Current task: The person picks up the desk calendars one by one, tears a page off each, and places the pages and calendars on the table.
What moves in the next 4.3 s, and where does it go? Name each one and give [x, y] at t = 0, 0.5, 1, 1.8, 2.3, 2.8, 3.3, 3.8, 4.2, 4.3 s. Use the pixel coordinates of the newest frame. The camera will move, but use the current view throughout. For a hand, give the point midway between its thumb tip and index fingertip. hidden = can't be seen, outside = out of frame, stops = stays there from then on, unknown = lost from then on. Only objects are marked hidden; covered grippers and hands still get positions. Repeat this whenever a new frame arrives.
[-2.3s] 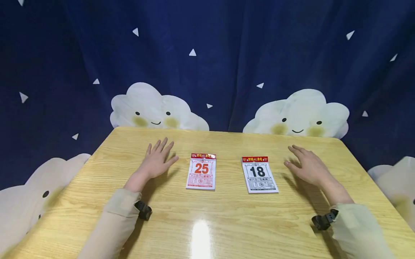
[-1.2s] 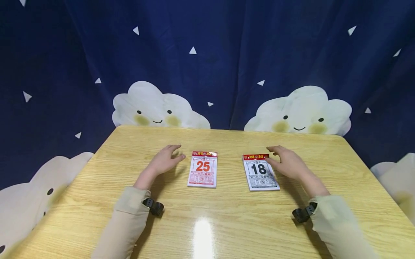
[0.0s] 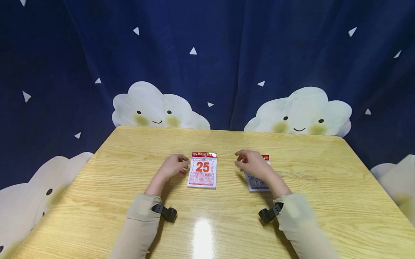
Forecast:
tear-off calendar with red numbers: [202, 170] [202, 170] [203, 170] [210, 165] [215, 156] [220, 146] stops
red 25 calendar page: [202, 172] [202, 172] [203, 172] [210, 166] [215, 158] [220, 148] stops
left hand: [191, 162] [194, 164] [196, 166] [201, 161] [203, 153] [207, 144] stops
right hand: [236, 158] [226, 166] [220, 171] [223, 162] [230, 156] [237, 146] [236, 146] [220, 162] [222, 161] [223, 161]

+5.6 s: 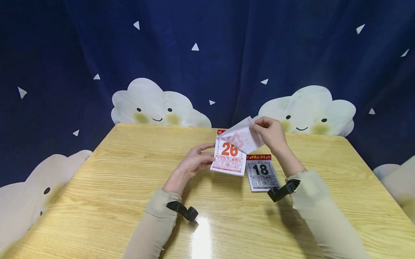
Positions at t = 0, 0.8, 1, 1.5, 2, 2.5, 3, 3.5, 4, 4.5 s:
tear-off calendar with red numbers: [230, 153] [231, 154] [230, 152] [230, 152] [229, 149] [216, 147] [206, 152] [202, 155] [200, 158] [198, 160]
red 25 calendar page: [243, 137] [245, 138] [247, 134] [248, 137] [253, 131] [268, 131] [253, 138] [238, 145] [226, 157] [219, 161]
left hand: [217, 151] [218, 153] [218, 153] [218, 153] [215, 151] [204, 149] [193, 152] [191, 154] [190, 156] [189, 158]
right hand: [253, 126] [254, 123] [258, 122] [258, 123] [268, 119] [283, 120] [264, 126] [246, 136] [233, 149] [222, 168]

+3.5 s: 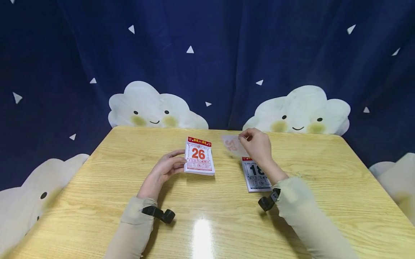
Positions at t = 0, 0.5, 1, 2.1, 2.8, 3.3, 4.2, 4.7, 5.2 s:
tear-off calendar with red numbers: [199, 156] [197, 159] [194, 161] [193, 163] stops
red 25 calendar page: [234, 145] [221, 157] [213, 161] [221, 163] [220, 168] stops
left hand: [188, 156] [187, 157] [186, 159] [182, 163] [200, 159] [223, 166] [248, 176] [250, 176] [247, 171]
right hand: [242, 136] [230, 150] [219, 169] [214, 176] [234, 166] [253, 163] [271, 165] [272, 167] [270, 163]

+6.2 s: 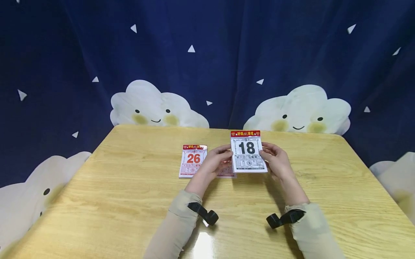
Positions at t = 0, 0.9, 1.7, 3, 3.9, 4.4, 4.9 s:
tear-off calendar with black numbers: [248, 151] [232, 149] [231, 151] [232, 161] [224, 153] [228, 156] [238, 161]
black 18 calendar page: [248, 153] [232, 150] [231, 151] [248, 149] [272, 143] stops
left hand: [235, 150] [221, 147] [221, 149] [224, 154] [216, 150] [218, 152] [228, 157]
right hand: [262, 147] [233, 162] [237, 160] [261, 144] [287, 139] stops

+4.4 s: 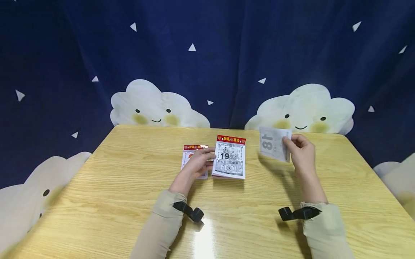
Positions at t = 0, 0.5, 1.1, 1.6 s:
tear-off calendar with black numbers: [230, 157] [239, 162] [249, 165] [251, 165]
black 18 calendar page: [275, 144] [277, 146] [276, 157] [279, 165]
left hand: [219, 152] [230, 158] [241, 162] [242, 163]
right hand: [286, 138] [288, 140] [283, 160] [281, 176]

